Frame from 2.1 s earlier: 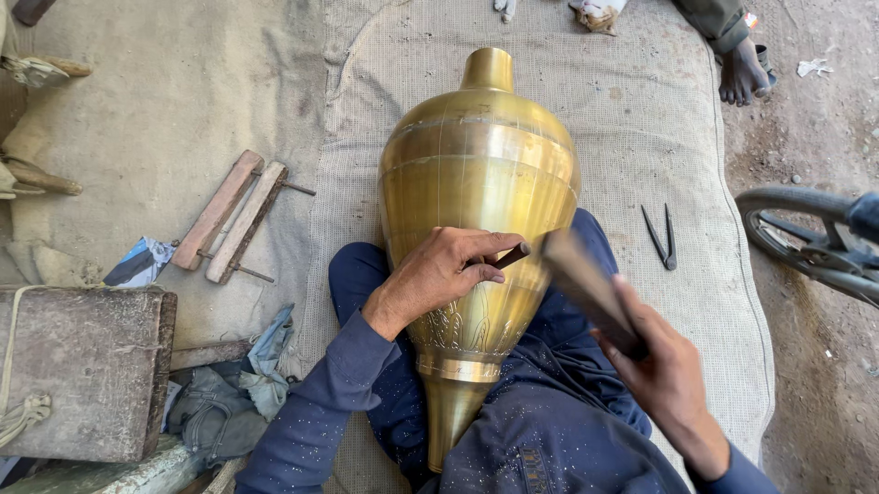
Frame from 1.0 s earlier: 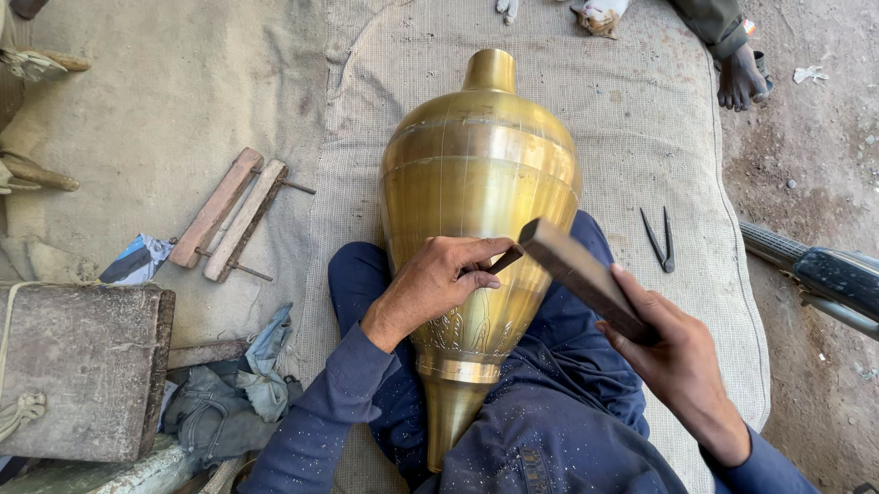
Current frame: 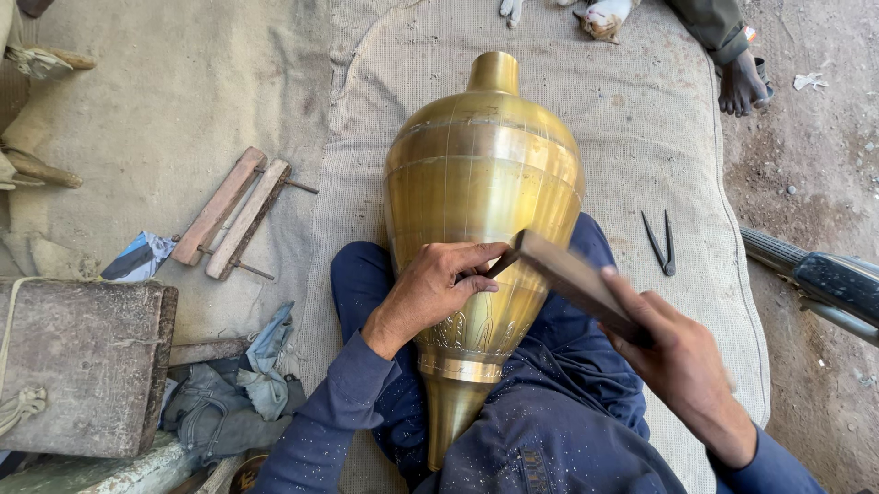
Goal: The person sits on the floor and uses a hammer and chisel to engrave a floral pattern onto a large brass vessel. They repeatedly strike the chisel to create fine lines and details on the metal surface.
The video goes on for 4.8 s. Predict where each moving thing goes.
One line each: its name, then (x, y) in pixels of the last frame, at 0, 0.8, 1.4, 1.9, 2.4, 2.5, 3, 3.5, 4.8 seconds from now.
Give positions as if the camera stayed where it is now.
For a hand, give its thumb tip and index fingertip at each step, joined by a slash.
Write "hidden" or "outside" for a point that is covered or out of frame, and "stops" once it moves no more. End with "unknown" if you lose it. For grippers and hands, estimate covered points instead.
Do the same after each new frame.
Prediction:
small metal chisel: (499, 265) (492, 267) (489, 269) (484, 272) (484, 277) (482, 276) (479, 281) (470, 288) (447, 285)
dark wooden mallet stick: (591, 291) (614, 273) (608, 273) (601, 277) (600, 298) (604, 281) (603, 307) (613, 315) (612, 289)
left hand: (498, 290)/(510, 248) (494, 291)/(502, 248) (493, 293)/(497, 251) (488, 293)/(493, 253) (489, 298)/(494, 254) (488, 299)/(490, 255) (486, 298)/(487, 253) (485, 300)/(479, 254) (467, 287)/(440, 263)
right hand: (597, 336)/(616, 264) (609, 342)/(616, 266) (600, 337)/(616, 257) (596, 336)/(602, 269) (599, 346)/(607, 271) (600, 342)/(614, 263) (595, 342)/(594, 270) (600, 349)/(590, 274) (582, 305)/(560, 234)

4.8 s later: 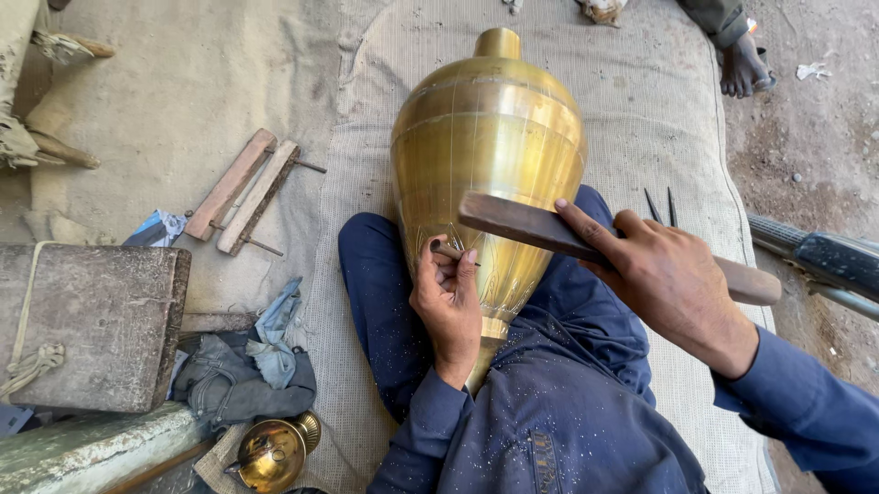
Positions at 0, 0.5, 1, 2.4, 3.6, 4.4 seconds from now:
small metal chisel: (452, 252) (460, 251) (503, 236) (460, 253) (455, 237) (457, 246)
dark wooden mallet stick: (614, 248) (641, 242) (627, 250) (606, 248) (606, 216) (647, 240)
left hand: (472, 254)/(445, 232) (477, 249)/(463, 254) (508, 258)/(516, 216) (475, 251)/(457, 238) (473, 242)/(449, 216) (473, 251)/(456, 226)
right hand: (585, 267)/(562, 196) (594, 248)/(511, 203) (620, 307)/(632, 236) (588, 278)/(536, 216) (581, 241)/(528, 178) (596, 250)/(540, 196)

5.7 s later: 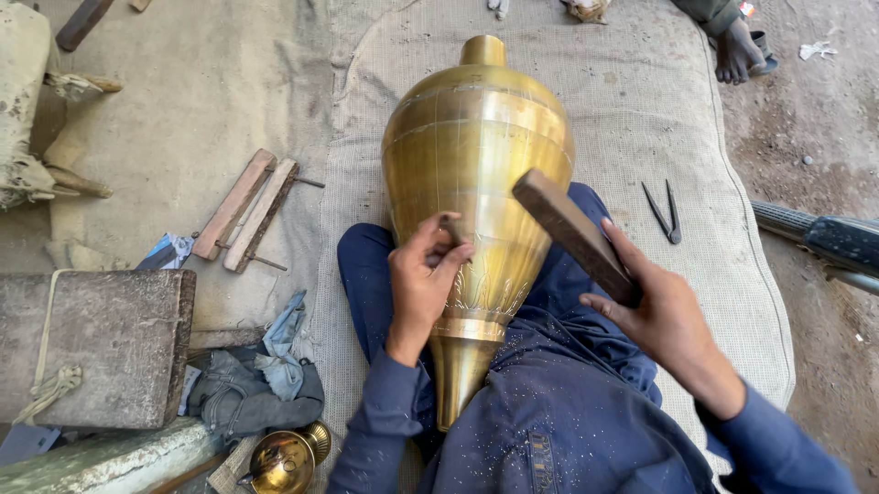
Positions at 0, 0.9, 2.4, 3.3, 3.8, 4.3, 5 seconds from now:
small metal chisel: (455, 232) (515, 247) (506, 253) (471, 226) (452, 257) (458, 265) (485, 236)
dark wooden mallet stick: (585, 244) (628, 281) (638, 276) (596, 282) (618, 256) (630, 253) (612, 241)
left hand: (472, 248)/(456, 212) (509, 266)/(533, 231) (500, 273)/(523, 238) (481, 245)/(482, 209) (472, 260)/(442, 238) (468, 262)/(451, 251) (497, 252)/(484, 225)
right hand: (580, 301)/(602, 216) (598, 330)/(622, 269) (599, 321)/(639, 265) (594, 328)/(619, 266) (583, 268)/(556, 211) (582, 265)/(496, 230) (609, 275)/(599, 195)

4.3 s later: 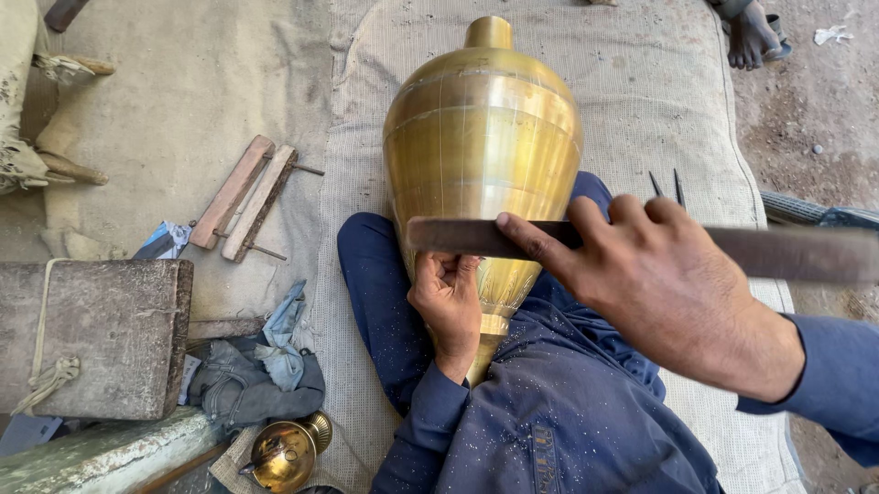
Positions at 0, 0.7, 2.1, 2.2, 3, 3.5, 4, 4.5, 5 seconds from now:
small metal chisel: (460, 255) (488, 226) (523, 249) (523, 248) (514, 233) (511, 248) (517, 260) (500, 230) (483, 223)
dark wooden mallet stick: (639, 246) (620, 233) (623, 284) (631, 285) (619, 293) (583, 289) (606, 295) (635, 233) (607, 239)
left hand: (471, 253)/(453, 241) (500, 243)/(488, 215) (515, 268)/(541, 232) (514, 268)/(538, 231) (510, 255)/(536, 220) (502, 259)/(534, 232) (498, 260)/(533, 249) (494, 254)/(510, 215) (488, 247)/(490, 205)
right hand: (588, 257)/(501, 221) (616, 267)/(608, 185) (615, 337)/(652, 271) (613, 342)/(640, 275) (609, 340)/(647, 281) (587, 327)/(614, 272) (601, 331)/(637, 281) (606, 298)/(630, 228) (601, 281)/(605, 199)

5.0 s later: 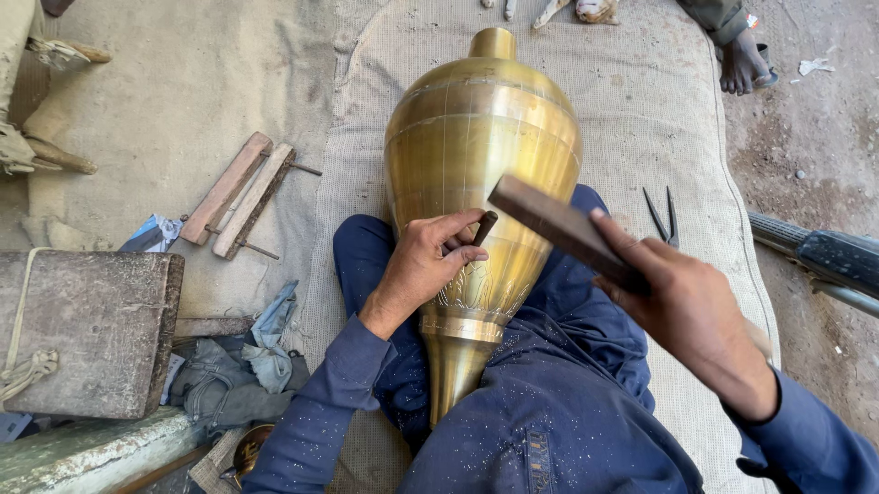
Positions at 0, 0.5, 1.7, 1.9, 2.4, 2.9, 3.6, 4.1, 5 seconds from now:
small metal chisel: (482, 231) (465, 233) (445, 250) (441, 253) (455, 256) (484, 239) (520, 266) (510, 251) (473, 234)
dark wooden mallet stick: (604, 252) (586, 225) (636, 232) (645, 233) (647, 244) (622, 248) (603, 313) (618, 297) (593, 213)
left hand: (485, 255)/(489, 213) (477, 253)/(467, 210) (462, 260)/(438, 233) (464, 258)/(435, 232) (471, 255)/(451, 237) (492, 254)/(483, 214) (508, 273)/(537, 248) (499, 267)/(527, 237) (485, 254)/(477, 220)
right hand: (597, 293)/(604, 212) (595, 276)/(577, 189) (583, 265)/(541, 195) (594, 243)/(548, 182) (589, 260)/(530, 203) (622, 289)/(607, 207) (602, 349)/(639, 296) (598, 328)/(642, 277) (601, 278)/(594, 196)

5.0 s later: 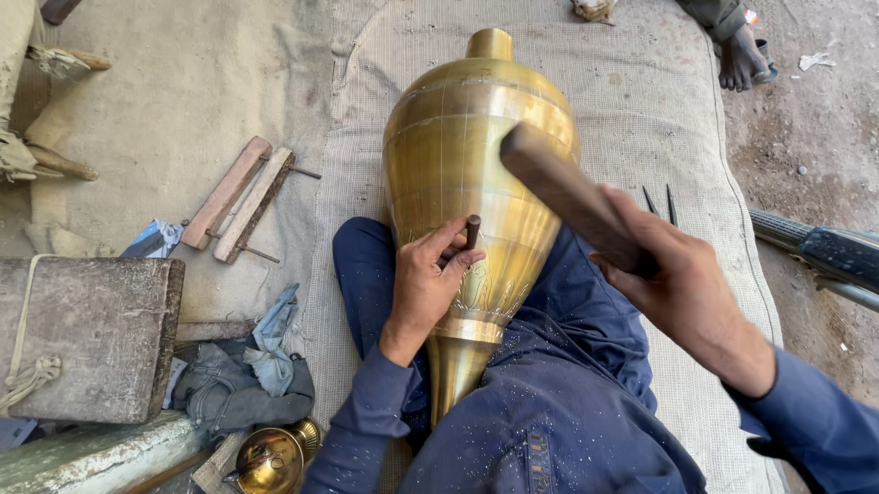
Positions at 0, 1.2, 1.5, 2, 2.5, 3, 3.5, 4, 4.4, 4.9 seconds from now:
small metal chisel: (471, 235) (441, 235) (439, 234) (455, 233) (463, 228) (474, 226) (478, 235) (512, 235) (524, 248) (518, 241)
dark wooden mallet stick: (591, 213) (605, 205) (553, 185) (639, 217) (647, 225) (601, 217) (646, 269) (588, 269) (605, 291) (632, 274)
left hand: (483, 255)/(475, 221) (463, 240)/(435, 213) (461, 238)/(429, 213) (468, 236)/(443, 203) (482, 239)/(462, 199) (487, 249)/(477, 206) (487, 252)/(479, 210) (506, 257)/(527, 214) (508, 257)/(545, 231) (509, 259)/(536, 225)
right hand: (599, 277)/(591, 196) (581, 217)/(531, 172) (545, 223)/(503, 158) (579, 233)/(531, 180) (589, 256)/(563, 179) (606, 279)/(588, 199) (615, 295)/(607, 215) (574, 318)/(609, 254) (596, 324)/(640, 275) (598, 324)/(639, 263)

